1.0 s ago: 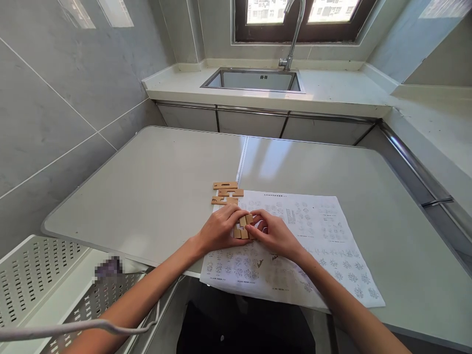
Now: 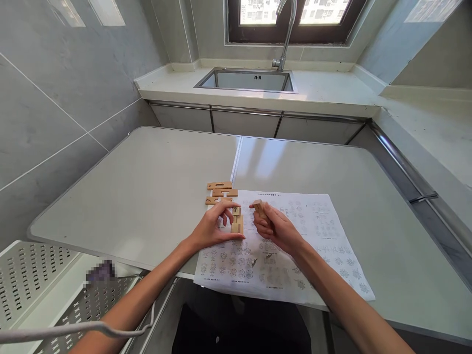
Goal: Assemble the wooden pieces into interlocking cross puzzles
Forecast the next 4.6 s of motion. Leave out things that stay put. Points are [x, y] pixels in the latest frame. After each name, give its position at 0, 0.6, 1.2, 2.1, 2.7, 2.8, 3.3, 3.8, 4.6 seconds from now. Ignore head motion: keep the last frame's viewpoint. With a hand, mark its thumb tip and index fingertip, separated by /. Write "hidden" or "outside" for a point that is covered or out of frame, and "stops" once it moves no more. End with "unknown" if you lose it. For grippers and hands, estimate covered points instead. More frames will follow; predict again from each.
thick notched wooden block: [263, 216] [257, 223] [259, 215] [262, 200] [257, 205] [258, 204] [256, 200] [248, 203] [238, 190]
thick notched wooden block: [239, 221] [251, 210] [251, 208] [241, 195] [243, 198] [244, 200] [246, 202] [248, 205] [238, 196]
left hand: [246, 240]/[240, 208] [255, 230]/[255, 202] [252, 213]/[248, 206] [244, 203]/[246, 194] [248, 206]/[246, 187] [250, 208]/[245, 189] [253, 213]/[246, 193] [254, 218]/[249, 198] [247, 206]/[238, 188]
right hand: [265, 203]/[251, 208] [257, 214]/[244, 225] [262, 205]/[256, 219] [264, 205]/[262, 205] [265, 206]/[259, 205] [265, 203]/[258, 203] [262, 203]/[252, 194] [259, 208]/[256, 201] [251, 214]/[251, 207]

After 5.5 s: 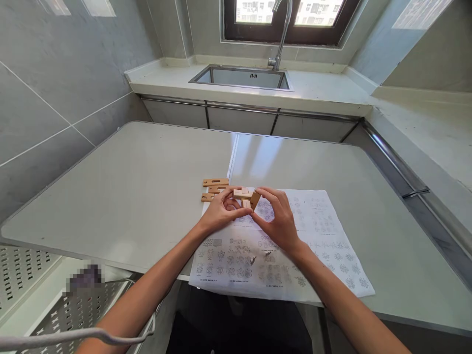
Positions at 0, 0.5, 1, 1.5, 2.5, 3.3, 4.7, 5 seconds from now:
thick notched wooden block: [243, 194] [243, 198] [245, 203] [295, 183] [319, 184] stops
thick notched wooden block: [246, 202] [249, 202] [250, 201] [293, 181] [318, 185] stops
thick notched wooden block: [254, 200] [254, 201] [251, 204] [293, 184] [319, 183] stops
flat slotted wooden slat: [215, 182] [215, 182] [215, 182] [215, 182] [215, 180] [247, 190] [248, 180] [248, 181]
reddish notched wooden slat: [217, 190] [217, 190] [217, 190] [217, 190] [221, 187] [252, 197] [259, 203] [259, 203]
notched wooden slat with logo: [210, 198] [210, 198] [210, 198] [210, 198] [213, 195] [246, 205] [259, 213] [262, 210]
left hand: [251, 211]/[246, 192] [253, 214]/[250, 195] [253, 217]/[253, 189] [244, 200]/[241, 186] [220, 199]/[208, 173] [250, 212]/[246, 189] [246, 180]/[244, 189] [246, 180]/[244, 189]
right hand: [254, 208]/[255, 190] [249, 213]/[254, 189] [258, 200]/[257, 212] [288, 181]/[288, 188] [271, 188]/[268, 194] [266, 199]/[263, 201] [255, 221]/[260, 211] [259, 211]/[262, 211]

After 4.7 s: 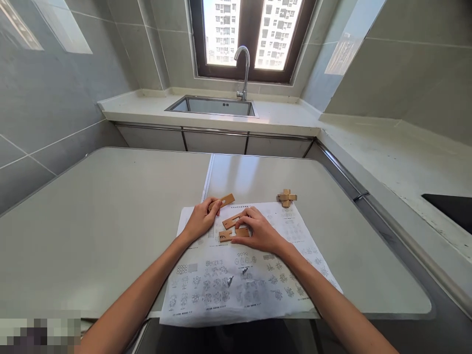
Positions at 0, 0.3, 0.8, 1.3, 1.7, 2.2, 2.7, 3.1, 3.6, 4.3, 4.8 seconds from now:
flat slotted wooden slat: [221, 203] [221, 203] [229, 205] [229, 205] [230, 204] [232, 203] [231, 204] [227, 204] [225, 203] [227, 201] [229, 200]
notched wooden slat with logo: [234, 234] [235, 230] [239, 208] [236, 212] [238, 209] [239, 210] [236, 211] [233, 214] [232, 214] [235, 212] [237, 210]
left hand: [221, 202]/[220, 211] [220, 202]/[220, 210] [226, 209]/[231, 209] [229, 211]/[232, 208] [232, 216]/[233, 206] [232, 217]/[235, 204] [229, 217]/[235, 202] [226, 214]/[231, 200] [225, 212]/[230, 199] stops
right hand: [232, 242]/[237, 232] [235, 232]/[238, 231] [247, 211]/[246, 217] [245, 214]/[243, 220] [246, 211]/[244, 217] [247, 210]/[244, 218] [243, 214]/[240, 219] [236, 222]/[234, 218] [236, 224]/[231, 222] [237, 223]/[245, 246] [237, 220]/[242, 240]

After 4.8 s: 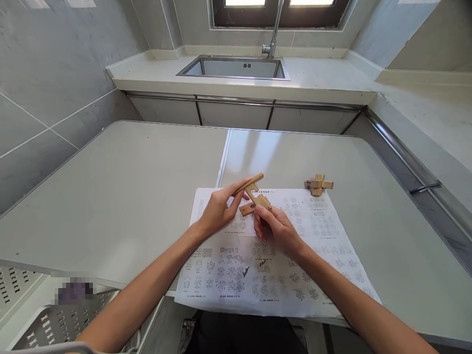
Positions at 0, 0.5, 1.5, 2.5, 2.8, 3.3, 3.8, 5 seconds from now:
flat slotted wooden slat: [249, 183] [248, 183] [249, 183] [260, 197] [259, 197] [260, 194] [237, 179] [246, 186]
reddish notched wooden slat: [251, 207] [251, 207] [251, 207] hidden hidden hidden [254, 205] [278, 181]
notched wooden slat with logo: [257, 197] [257, 197] [257, 197] [257, 191] [257, 191] [257, 191] [239, 181] [245, 186]
left hand: [244, 195]/[252, 179] [243, 194]/[250, 179] [242, 194]/[252, 178] [250, 206]/[259, 192] [248, 205]/[258, 192] [250, 203]/[260, 194] [242, 186]/[243, 180] [249, 202]/[246, 187]
right hand: [256, 207]/[260, 229] [255, 206]/[260, 233] [255, 207]/[266, 233] [253, 206]/[263, 231] [252, 205]/[263, 231] [252, 207]/[261, 226] [260, 201]/[259, 195] [284, 177]/[275, 189]

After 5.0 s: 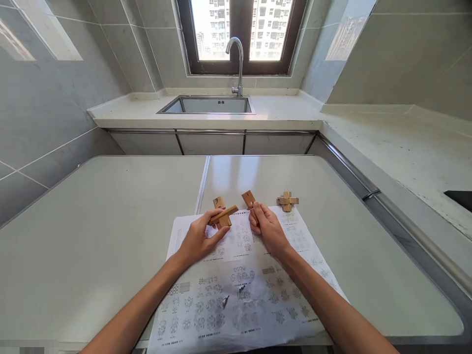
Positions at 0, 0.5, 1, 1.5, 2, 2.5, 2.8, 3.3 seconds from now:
flat slotted wooden slat: [223, 213] [225, 222] [223, 221] [229, 222] [224, 224] [228, 234] [226, 234] [237, 212]
reddish notched wooden slat: [251, 206] [243, 215] [239, 218] [233, 221] [229, 225] [221, 238] [220, 236] [234, 210]
notched wooden slat with logo: [222, 213] [230, 222] [229, 226] [227, 223] [226, 222] [227, 228] [225, 225] [236, 212]
left hand: [226, 229]/[224, 214] [231, 234]/[232, 222] [227, 229]/[232, 218] [223, 225]/[229, 224] [225, 229]/[222, 207] [235, 254]/[226, 212] [232, 243]/[226, 216] [221, 222]/[217, 204]
right hand: [254, 203]/[250, 213] [248, 210]/[238, 220] [244, 218]/[237, 217] [237, 220]/[237, 224] [236, 222]/[232, 223] [230, 230]/[232, 229] [232, 227]/[232, 228] [242, 216]/[245, 214]

